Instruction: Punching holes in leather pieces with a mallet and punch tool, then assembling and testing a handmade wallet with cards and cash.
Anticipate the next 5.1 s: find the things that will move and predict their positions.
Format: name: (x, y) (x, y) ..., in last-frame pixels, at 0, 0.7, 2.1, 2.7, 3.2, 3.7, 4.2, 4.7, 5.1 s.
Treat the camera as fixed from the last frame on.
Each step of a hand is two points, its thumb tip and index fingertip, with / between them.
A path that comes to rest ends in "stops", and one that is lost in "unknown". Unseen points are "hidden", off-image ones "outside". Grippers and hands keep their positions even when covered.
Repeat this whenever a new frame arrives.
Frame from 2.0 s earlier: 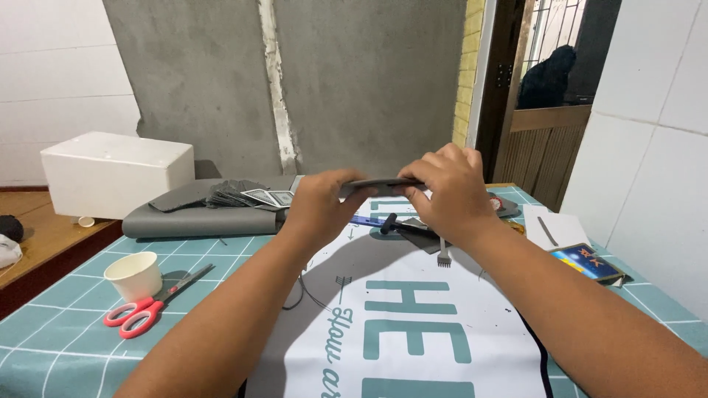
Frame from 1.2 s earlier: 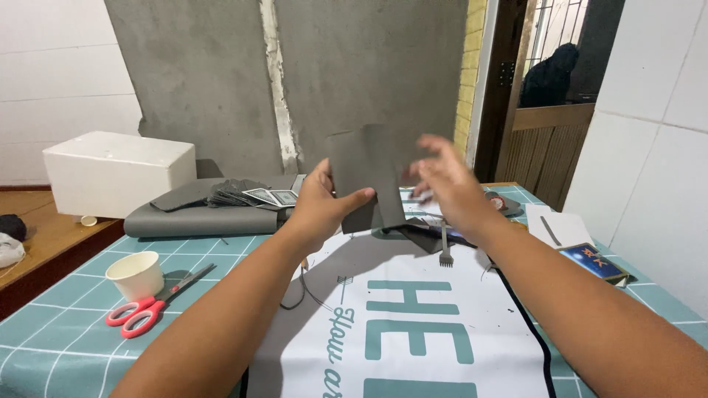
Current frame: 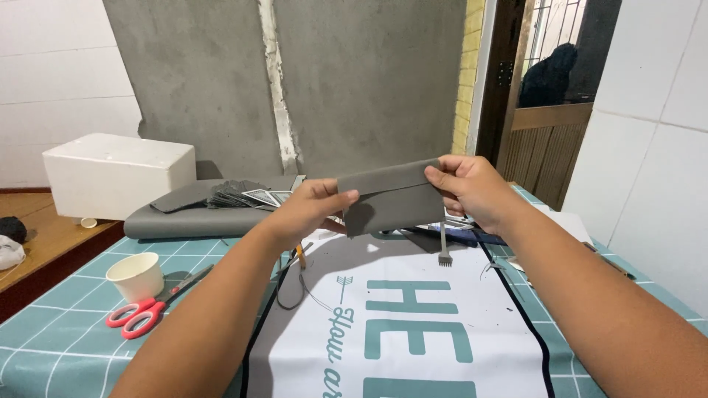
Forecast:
gray leather wallet: (392, 198) (393, 210) (386, 264) (377, 232) (378, 260) (379, 258) (379, 261) stops
small black mallet: (431, 233) (431, 233) (432, 221) (453, 164) (423, 206) (436, 166) (454, 114) (425, 153) (413, 245)
left hand: (360, 195)/(368, 199) (348, 190)/(360, 198) (355, 283)/(372, 250) (347, 217)/(359, 219) (348, 235)/(352, 228) (344, 260)/(351, 251) (343, 256)/(344, 257) (348, 268)/(352, 251) (347, 264)/(351, 247)
right hand: (424, 168)/(421, 179) (436, 178)/(432, 184) (467, 223)/(468, 220) (486, 175)/(486, 171) (463, 215)/(467, 246) (457, 241)/(456, 252) (490, 161)/(472, 175) (477, 194)/(461, 204) (457, 254)/(449, 266)

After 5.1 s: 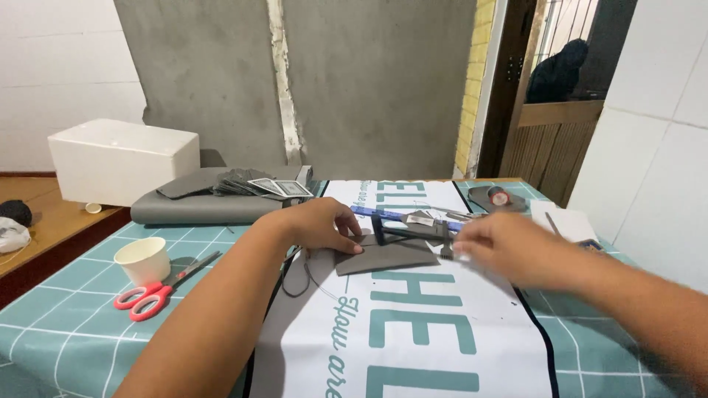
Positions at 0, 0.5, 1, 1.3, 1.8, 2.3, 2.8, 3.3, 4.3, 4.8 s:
gray leather wallet: (385, 253) (383, 250) (387, 230) (392, 222) (397, 192) (404, 189) (389, 174) (399, 191) (366, 252) (364, 251)
small black mallet: (420, 234) (455, 119) (448, 225) (445, 224) (437, 221) stops
purple bank card: hidden hidden hidden hidden (426, 185) hidden hidden hidden (394, 192) (259, 220)
left hand: (353, 252)/(357, 235) (353, 252)/(353, 231) (364, 227)/(368, 206) (371, 225)/(378, 209) (376, 186)/(381, 187) (380, 180)/(395, 210) (383, 176)/(388, 179) (400, 193)/(404, 192) (381, 188)/(383, 184) (258, 193)/(248, 193)
right hand: (462, 245)/(454, 257) (479, 154)/(471, 171) (455, 215)/(463, 230) (423, 219)/(414, 210) (440, 189)/(437, 186) (427, 199)/(426, 208) (434, 192)/(432, 187) (423, 201)/(427, 199) (401, 211)/(399, 206) (400, 255)/(397, 251)

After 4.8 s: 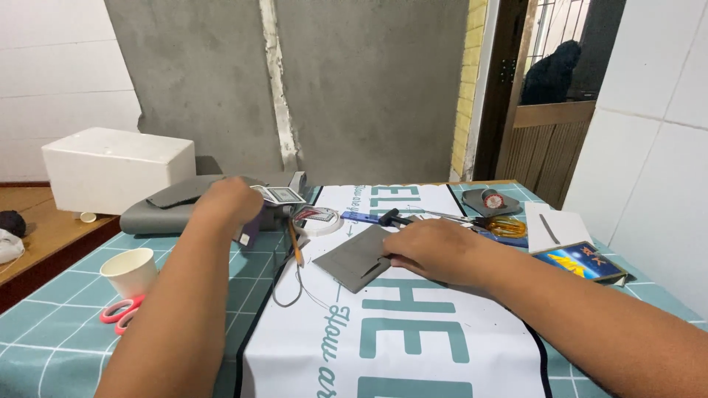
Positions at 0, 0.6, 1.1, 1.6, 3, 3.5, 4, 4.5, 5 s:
gray leather wallet: (358, 258) (376, 198) (384, 255) (384, 255) (374, 254) stops
small black mallet: (407, 222) (416, 223) (423, 224) (423, 224) (434, 164) (502, 59) (440, 136) (434, 226) (430, 239)
purple bank card: (250, 229) (237, 241) (223, 253) stops
left hand: (251, 201)/(242, 201) (317, 159)/(318, 157) (314, 203)/(310, 198) (259, 227)/(250, 216) (385, 274)/(380, 228) (381, 281)/(385, 228) (382, 281)/(384, 229) (386, 283)/(381, 224) (379, 278)/(383, 224)
right hand: (394, 261)/(391, 257) (415, 200)/(410, 196) (430, 215)/(440, 223) (438, 217)/(442, 225) (464, 204)/(456, 204) (523, 125)/(495, 127) (486, 158)/(471, 163) (528, 124)/(495, 124) (452, 246)/(472, 266)

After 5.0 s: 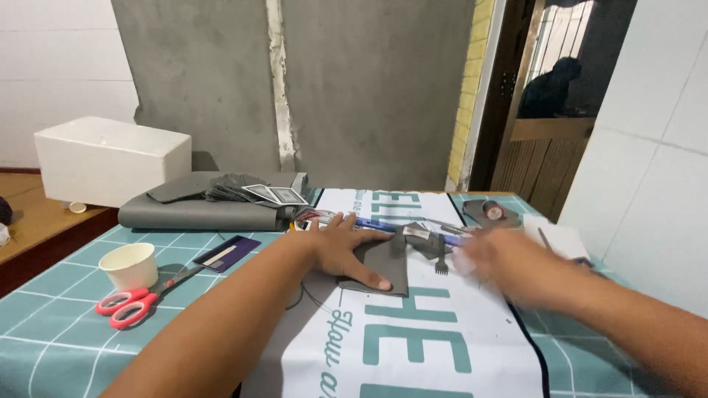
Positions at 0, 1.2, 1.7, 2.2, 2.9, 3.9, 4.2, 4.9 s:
small black mallet: (434, 250) hidden hidden hidden hidden hidden hidden (432, 213)
right hand: (456, 259)/(474, 280) (471, 260)/(472, 269) (504, 246)/(491, 231) (511, 245)/(503, 254) (600, 146)/(575, 172) (567, 191)/(545, 192) (543, 195)/(535, 196) (503, 234)/(509, 247)

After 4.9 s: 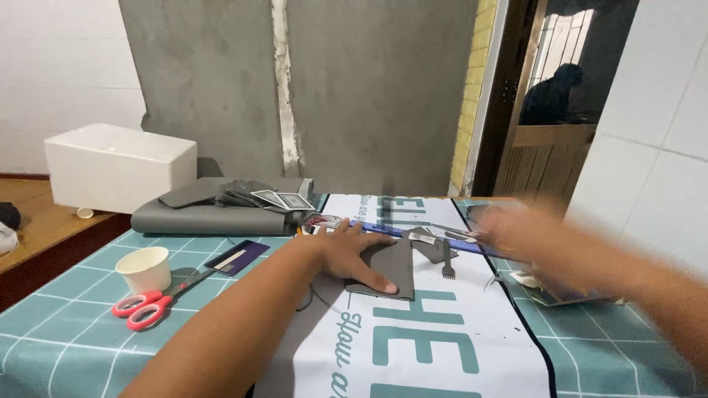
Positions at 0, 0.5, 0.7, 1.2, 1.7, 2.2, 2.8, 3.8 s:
gray leather wallet: (383, 268) (382, 269) (379, 262) (379, 264) (379, 263) (380, 267) (377, 268) (369, 271)
small black mallet: (431, 216) (440, 264) (465, 254) (547, 222) (683, 168) (667, 120) hidden (573, 121)
right hand: (501, 236)/(507, 248) (496, 221)/(491, 240) (579, 210)/(552, 238) (592, 221)/(582, 256) (594, 221)/(591, 265) (581, 210)/(554, 206) (539, 149)/(556, 204) (523, 200)/(503, 203)

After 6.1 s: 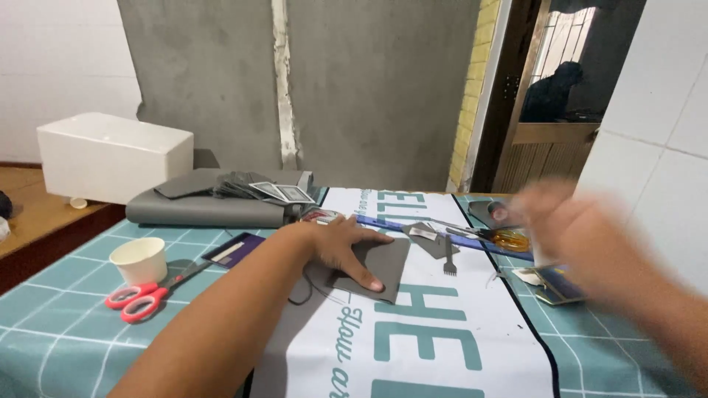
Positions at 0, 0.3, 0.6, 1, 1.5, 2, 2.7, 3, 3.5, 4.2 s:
gray leather wallet: (371, 269) (370, 265) (367, 263) (370, 267) (370, 263) (365, 253) (419, 159) (414, 179) (405, 189) (411, 206)
small black mallet: hidden (447, 197) (442, 221) (435, 251) (490, 74) (427, 224) (442, 234) stops
left hand: (378, 286)/(389, 234) (378, 285)/(390, 232) (376, 283)/(389, 232) (375, 286)/(389, 232) (377, 288)/(373, 224) (379, 279)/(357, 214) (377, 144)/(372, 159) (379, 165)/(381, 155) (391, 190)/(383, 157) (394, 197)/(395, 179)
right hand: (524, 215)/(509, 239) (520, 230)/(493, 253) (542, 214)/(514, 208) (493, 252)/(479, 262) (490, 124)/(481, 140) (440, 227)/(446, 239) (443, 149)/(444, 156) (436, 168)/(436, 166) (437, 187)/(439, 154) (445, 183)/(434, 174)

